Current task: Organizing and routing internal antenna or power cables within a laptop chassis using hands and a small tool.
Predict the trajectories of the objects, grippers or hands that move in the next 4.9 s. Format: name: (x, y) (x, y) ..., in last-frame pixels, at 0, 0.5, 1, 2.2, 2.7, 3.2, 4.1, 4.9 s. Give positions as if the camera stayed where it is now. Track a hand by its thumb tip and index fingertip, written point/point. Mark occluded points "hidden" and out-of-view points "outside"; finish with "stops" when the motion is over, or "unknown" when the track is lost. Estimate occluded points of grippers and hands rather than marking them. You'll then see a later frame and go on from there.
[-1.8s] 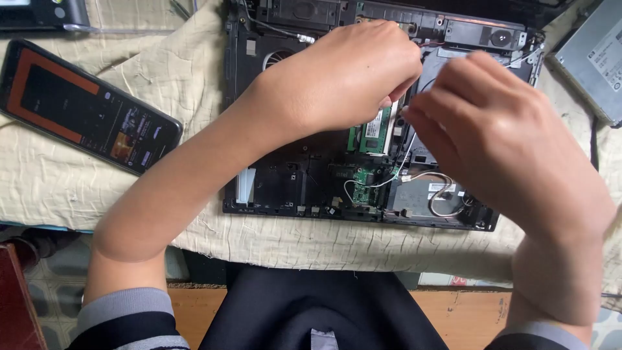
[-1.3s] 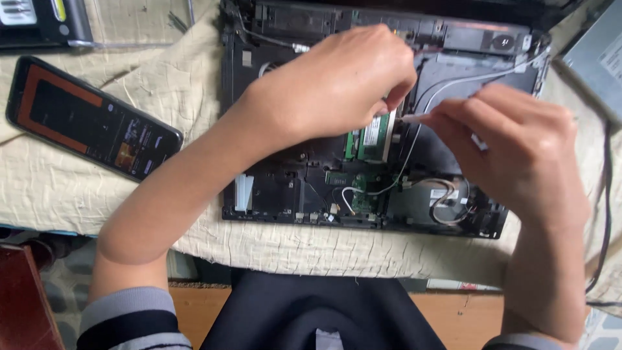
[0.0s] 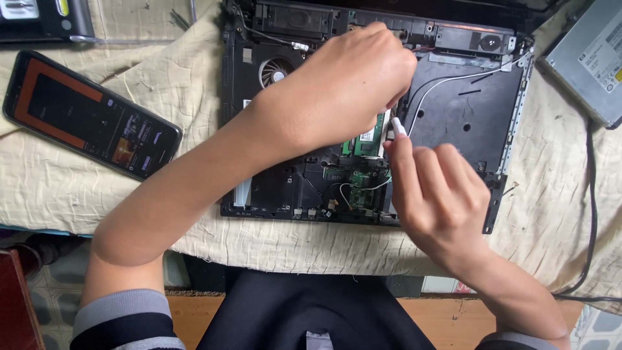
small white screwdriver: (399, 130) (408, 125) (400, 126) (401, 125) (398, 125) (446, 132) (479, 118) (472, 126)
left hand: (353, 86)/(371, 107) (363, 88)/(381, 102) (368, 92)/(382, 101) (362, 90)/(375, 104) (371, 95)/(389, 96) (367, 84)/(386, 102) (348, 118)/(368, 130) (380, 114)/(374, 117)
right hand: (392, 141)/(401, 138) (408, 132)/(418, 136) (397, 133)/(406, 139) (402, 127)/(412, 149) (397, 132)/(404, 135) (458, 130)/(465, 141) (497, 108)/(499, 124) (484, 120)/(487, 131)

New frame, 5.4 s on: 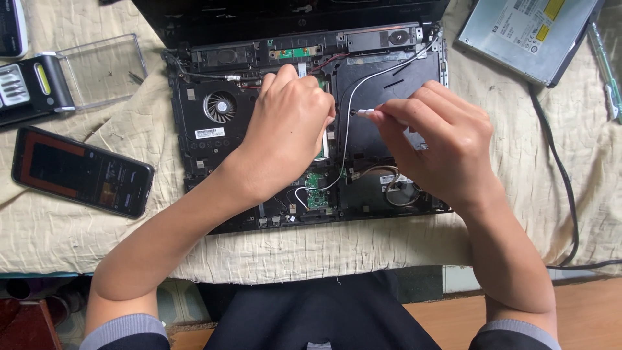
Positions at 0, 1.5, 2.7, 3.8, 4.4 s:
small white screwdriver: (369, 114) (352, 109) (334, 120) (332, 98) (328, 109)
left hand: (323, 116)/(323, 121) (269, 88)/(246, 61) (272, 89)/(241, 66) (276, 97)/(224, 92) (346, 123)/(324, 110)
right hand: (373, 107)/(383, 116) (326, 102)/(348, 113) (323, 121)/(340, 124) (326, 96)/(347, 109) (335, 105)/(336, 100)

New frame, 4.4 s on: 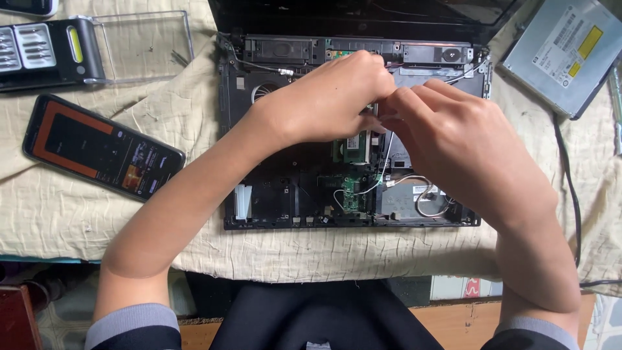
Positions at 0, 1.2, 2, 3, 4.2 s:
small white screwdriver: (387, 117) (393, 118) (395, 111) (407, 95) (403, 96)
left hand: (388, 131)/(368, 116) (386, 128)/(378, 122) (375, 116)/(374, 119) (386, 116)/(372, 111) (378, 120)/(372, 114)
right hand: (393, 114)/(397, 109) (394, 116)/(409, 118) (399, 111)/(393, 109) (399, 92)/(398, 95) (398, 86)/(397, 102)

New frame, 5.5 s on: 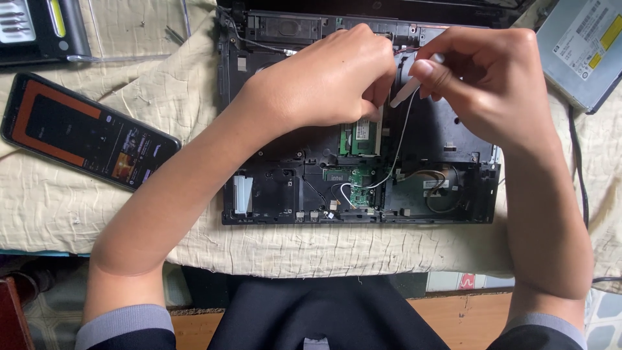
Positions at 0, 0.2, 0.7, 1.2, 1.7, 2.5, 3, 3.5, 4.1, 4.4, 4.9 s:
small white screwdriver: (412, 84) (412, 83) (407, 80) (412, 88) (414, 84) (413, 81) (446, 81) (470, 87) (466, 95) (463, 108) (451, 115)
left hand: (368, 111)/(367, 117) (363, 107)/(365, 116) (360, 102)/(367, 110) (371, 98)/(378, 103) (365, 95)/(377, 105) (371, 101)/(375, 102) (381, 106)/(376, 100) (363, 100)/(368, 117) (378, 109)/(363, 120) (381, 123)/(367, 124) (409, 103)/(371, 129)
right hand: (409, 63)/(416, 74) (408, 61)/(417, 71) (401, 51)/(411, 70) (411, 71)/(417, 82) (408, 62)/(415, 80) (409, 52)/(413, 77) (447, 44)/(449, 69) (456, 68)/(468, 78) (438, 99)/(457, 111) (442, 117)/(461, 123) (441, 115)/(459, 120)

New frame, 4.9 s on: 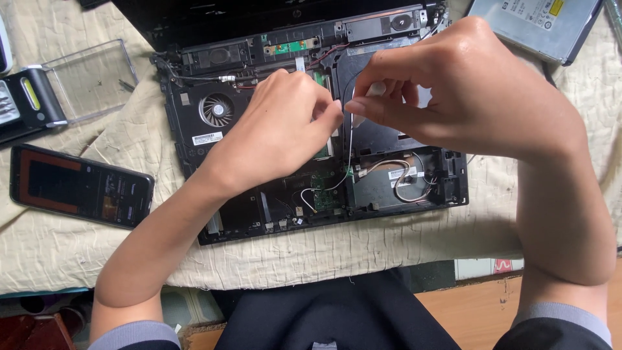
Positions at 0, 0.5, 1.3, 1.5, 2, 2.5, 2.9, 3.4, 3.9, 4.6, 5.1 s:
small white screwdriver: (363, 109) (352, 120) (356, 129) (354, 131) (363, 127) (366, 132) (372, 125) (372, 130) (374, 125) (373, 123) (380, 121)
left hand: (338, 101)/(300, 136) (334, 103)/(319, 121) (342, 104)/(314, 130) (337, 95)/(315, 125) (350, 99)/(326, 120) (350, 91)/(329, 126) (359, 106)/(319, 117) (354, 85)/(307, 146) (364, 103)/(334, 119) (372, 120)/(319, 134) (352, 97)/(316, 130)
right hand: (352, 111)/(373, 111) (352, 137)/(355, 124) (354, 145)/(344, 128) (361, 148)/(347, 125) (368, 143)/(360, 122) (370, 153)/(362, 123) (379, 141)/(367, 111) (379, 149)/(368, 115) (379, 146)/(372, 115) (381, 143)/(370, 112) (387, 136)/(374, 110)

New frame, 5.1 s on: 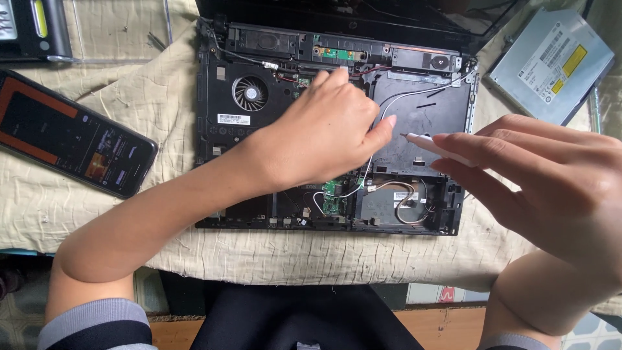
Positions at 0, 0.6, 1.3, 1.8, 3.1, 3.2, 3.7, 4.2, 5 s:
small white screwdriver: (437, 149) (446, 136) (442, 137) (445, 145) (438, 145) (436, 144) (429, 154) (430, 144) (427, 150)
left hand: (394, 119)/(346, 140) (379, 153)/(354, 132) (339, 143)/(344, 133) (360, 128)/(349, 150) (349, 129)/(350, 128) (353, 139)/(351, 126) (374, 130)/(358, 139) (346, 134)/(351, 133) (360, 136)/(358, 127)
right hand: (437, 163)/(436, 138) (443, 154)/(447, 122) (442, 155)/(448, 127) (443, 165)/(446, 136) (439, 163)/(442, 145) (440, 165)/(441, 143) (434, 174)/(430, 153) (430, 169)/(425, 140) (428, 179)/(424, 143)

